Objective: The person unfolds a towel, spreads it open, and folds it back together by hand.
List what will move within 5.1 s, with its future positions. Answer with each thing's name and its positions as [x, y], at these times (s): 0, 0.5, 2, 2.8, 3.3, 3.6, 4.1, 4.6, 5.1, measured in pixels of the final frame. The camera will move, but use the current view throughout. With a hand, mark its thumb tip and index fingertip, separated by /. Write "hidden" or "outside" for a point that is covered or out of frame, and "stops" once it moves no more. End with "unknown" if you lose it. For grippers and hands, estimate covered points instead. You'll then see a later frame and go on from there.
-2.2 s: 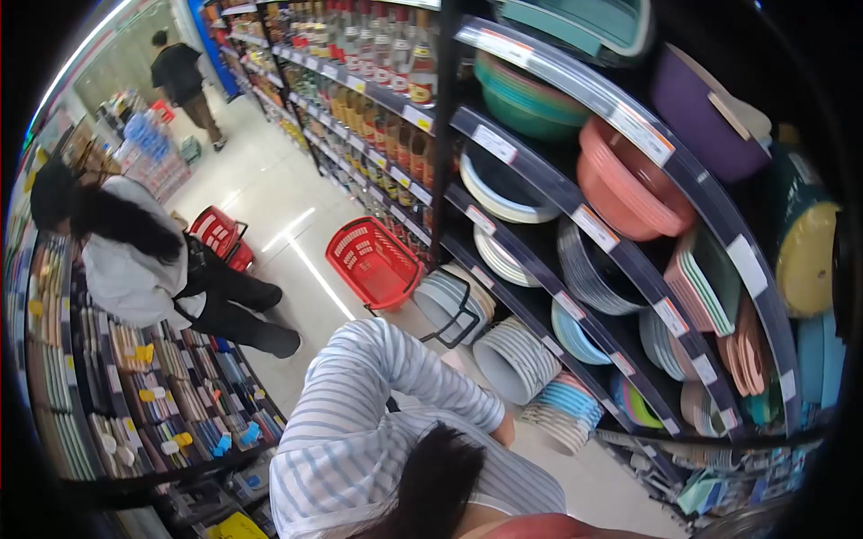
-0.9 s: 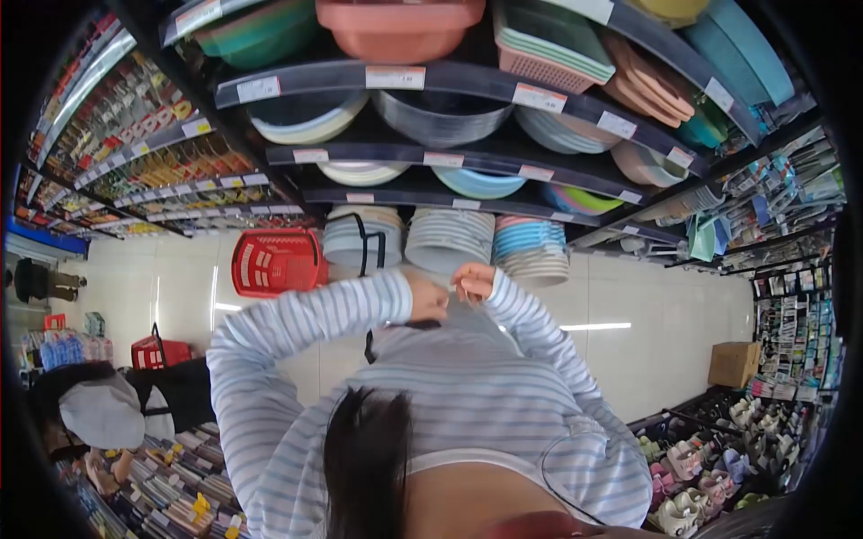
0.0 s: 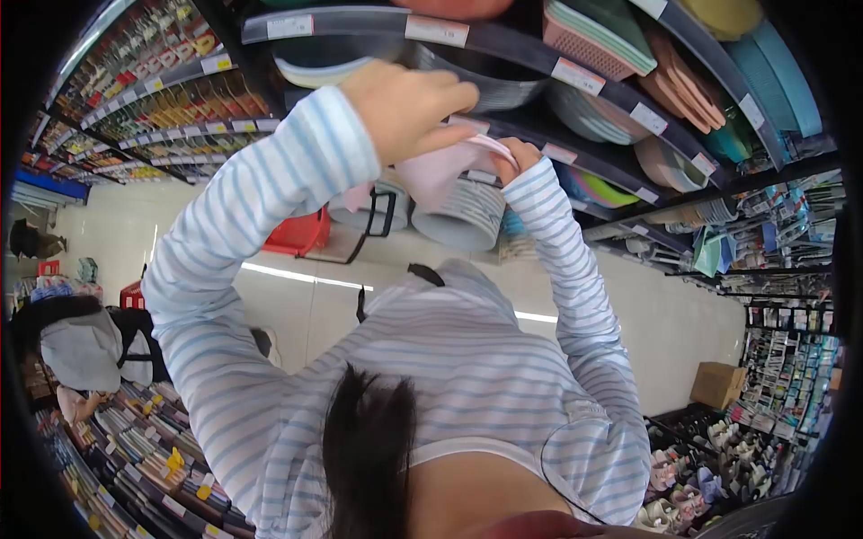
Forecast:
pink cloth towel: [438, 164] [516, 294] [465, 273] [497, 291] [522, 180] [552, 150] [557, 131] [559, 230] [558, 336]
left hand: [459, 132]/[458, 105] [377, 344]/[381, 328] [372, 313]/[380, 299] [398, 279]/[409, 265] [407, 316]/[408, 312] [397, 291]/[395, 284] [473, 176]/[472, 152] [544, 200]/[536, 185] [525, 336]/[521, 322]
right hand: [498, 158]/[496, 148] [524, 337]/[515, 330] [471, 292]/[463, 276] [499, 289]/[507, 284] [553, 155]/[564, 148] [591, 94]/[598, 86] [555, 68]/[566, 54] [586, 187]/[591, 179] [593, 333]/[594, 319]

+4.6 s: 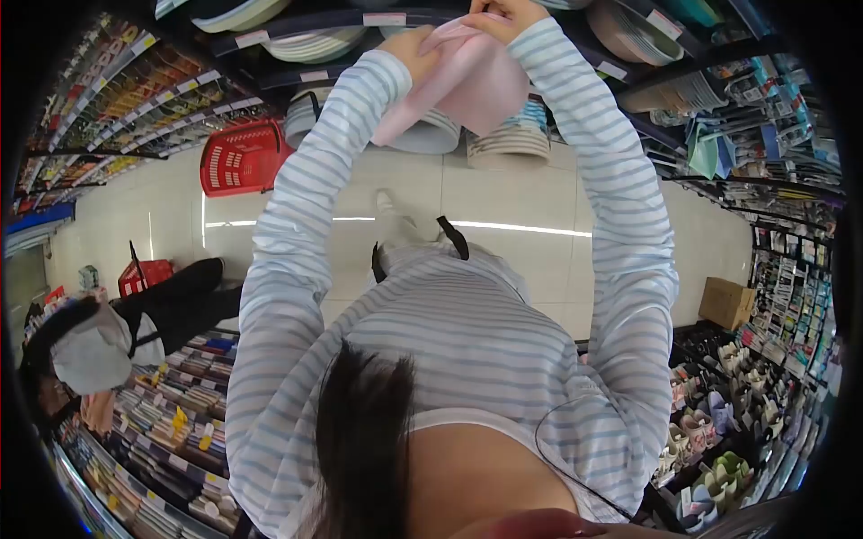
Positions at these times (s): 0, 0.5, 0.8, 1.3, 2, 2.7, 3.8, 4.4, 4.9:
pink cloth towel: [461, 78] [491, 202] [481, 232] [496, 217] [526, 226] [495, 268] [478, 292] stops
left hand: [440, 52]/[432, 43] [442, 201]/[438, 187] [423, 232]/[412, 218] [472, 226]/[462, 217] [523, 260]/[512, 230] [432, 288]/[431, 283] [424, 326]/[419, 320] [419, 330]/[418, 323] [421, 342]/[424, 333]
right hand: [469, 19]/[476, 13] [540, 200]/[541, 184] [542, 200]/[544, 197] [532, 217]/[517, 214] [544, 243]/[554, 195] [557, 253]/[552, 242] [540, 298]/[539, 293] [534, 312]/[538, 300] [544, 317]/[545, 306]

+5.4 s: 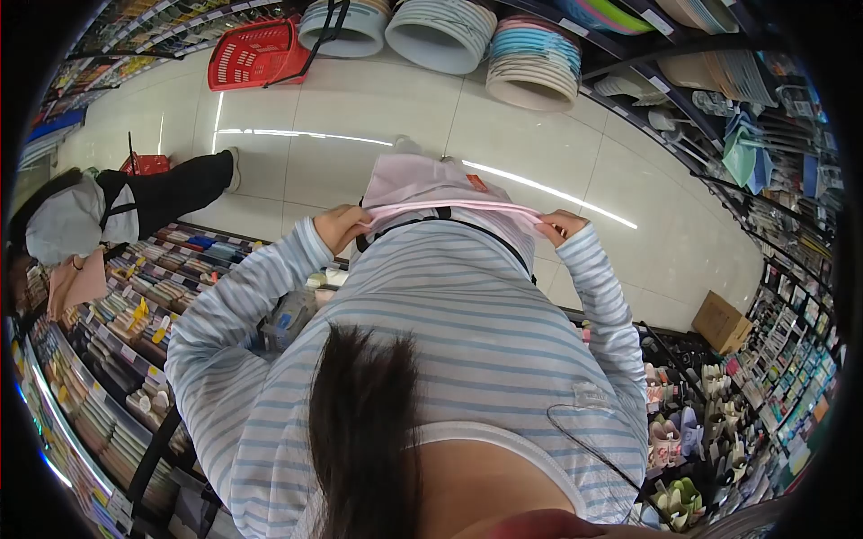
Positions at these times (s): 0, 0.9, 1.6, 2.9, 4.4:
pink cloth towel: [442, 198] [365, 208] [296, 218] [238, 188] [226, 211]
left hand: [365, 231]/[366, 221] [283, 206]/[281, 200] [231, 222]/[230, 210] [240, 231]/[241, 210] [233, 257]/[228, 236]
right hand: [538, 226]/[540, 220] [464, 226]/[470, 219] [398, 233]/[404, 227] [249, 240]/[256, 215] [244, 253]/[247, 237]

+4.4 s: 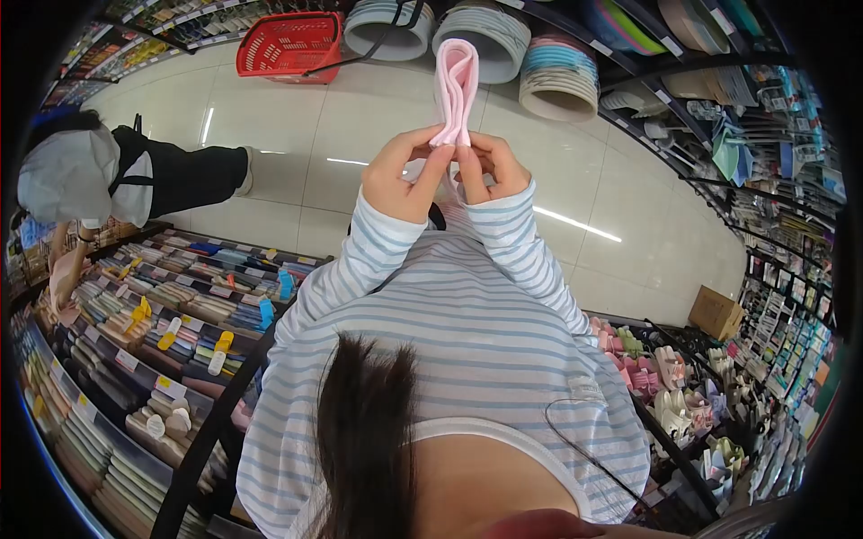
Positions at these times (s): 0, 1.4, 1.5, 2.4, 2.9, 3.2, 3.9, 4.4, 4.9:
pink cloth towel: [454, 97] [467, 83] [466, 82] [480, 112] [461, 135] [445, 140] [459, 162] [444, 151] [469, 186]
left hand: [444, 154]/[438, 130] [443, 137]/[443, 112] [443, 136]/[442, 112] [449, 147]/[451, 119] [415, 140]/[421, 109] [388, 135]/[392, 102] [412, 164]/[428, 142] [389, 142]/[399, 115] [439, 178]/[456, 151]
right hand: [461, 152]/[464, 136] [463, 136]/[471, 124] [460, 137]/[469, 124] [492, 135]/[491, 119] [499, 168]/[498, 132] [501, 176]/[496, 147] [502, 175]/[501, 163] [514, 201]/[505, 185] [490, 210]/[479, 201]

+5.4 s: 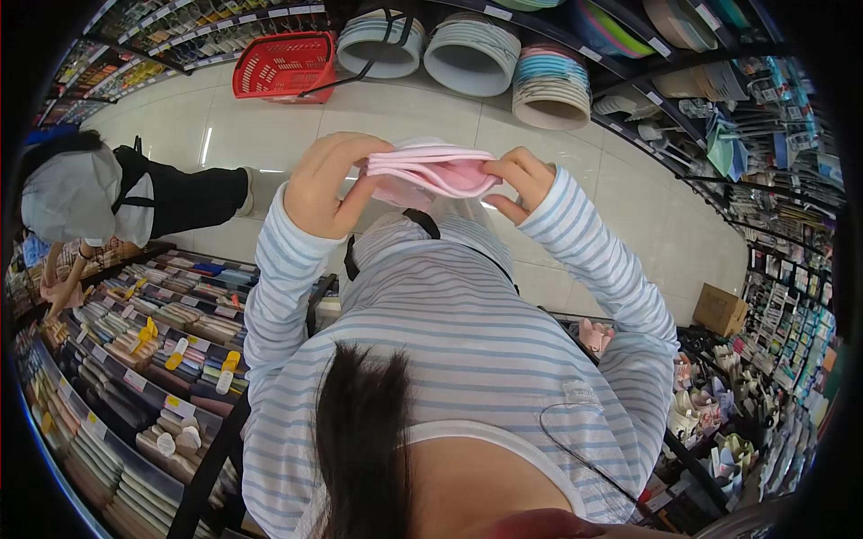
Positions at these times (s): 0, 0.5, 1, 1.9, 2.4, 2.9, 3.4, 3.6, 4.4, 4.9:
pink cloth towel: [431, 170] [412, 176] [409, 163] [486, 151] [458, 177] [460, 162] [459, 146] [459, 145] [478, 151] [479, 154]
left hand: [370, 172]/[382, 147] [365, 159]/[368, 125] [353, 134]/[349, 103] [449, 201]/[453, 181] [424, 168]/[432, 150] [420, 149]/[420, 132] [410, 136]/[414, 118] [408, 126]/[418, 107] [477, 150]/[459, 129] [460, 171]/[436, 142]
right hand: [494, 197]/[491, 172] [462, 221]/[449, 194] [469, 199]/[466, 181] [496, 191]/[505, 176] [505, 207]/[511, 187] [522, 160]/[535, 153] [524, 137]/[540, 130] [526, 134]/[539, 126] [501, 143]/[507, 129] [500, 149]/[506, 136]

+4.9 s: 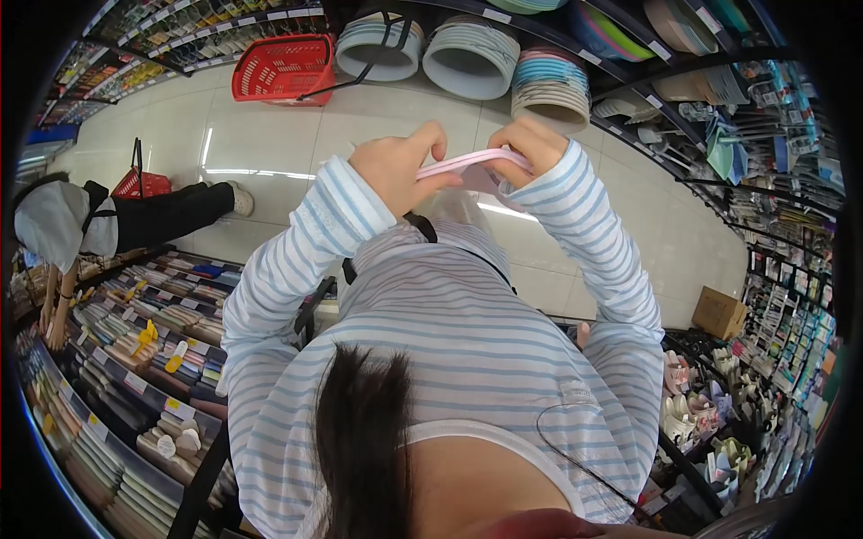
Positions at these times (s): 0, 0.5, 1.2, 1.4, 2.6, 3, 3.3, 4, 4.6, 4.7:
pink cloth towel: [472, 167] [473, 152] [459, 133] [467, 118] [454, 110] [469, 103] [472, 105] [473, 100] [475, 110] [473, 113]
left hand: [453, 183]/[430, 154] [411, 151]/[398, 144] [441, 157]/[445, 122] [441, 152]/[444, 112] [389, 107]/[385, 84] [434, 133]/[427, 110] [446, 140]/[446, 114] [454, 151]/[455, 108] [435, 143]/[452, 116] [436, 140]/[445, 110]
right hand: [493, 162]/[500, 149] [529, 135]/[534, 123] [480, 108]/[461, 118] [491, 99]/[471, 102] [489, 113]/[494, 92] [486, 107]/[494, 88] [486, 110]/[496, 89] [466, 127]/[494, 91] [480, 126]/[500, 99] [479, 127]/[500, 100]

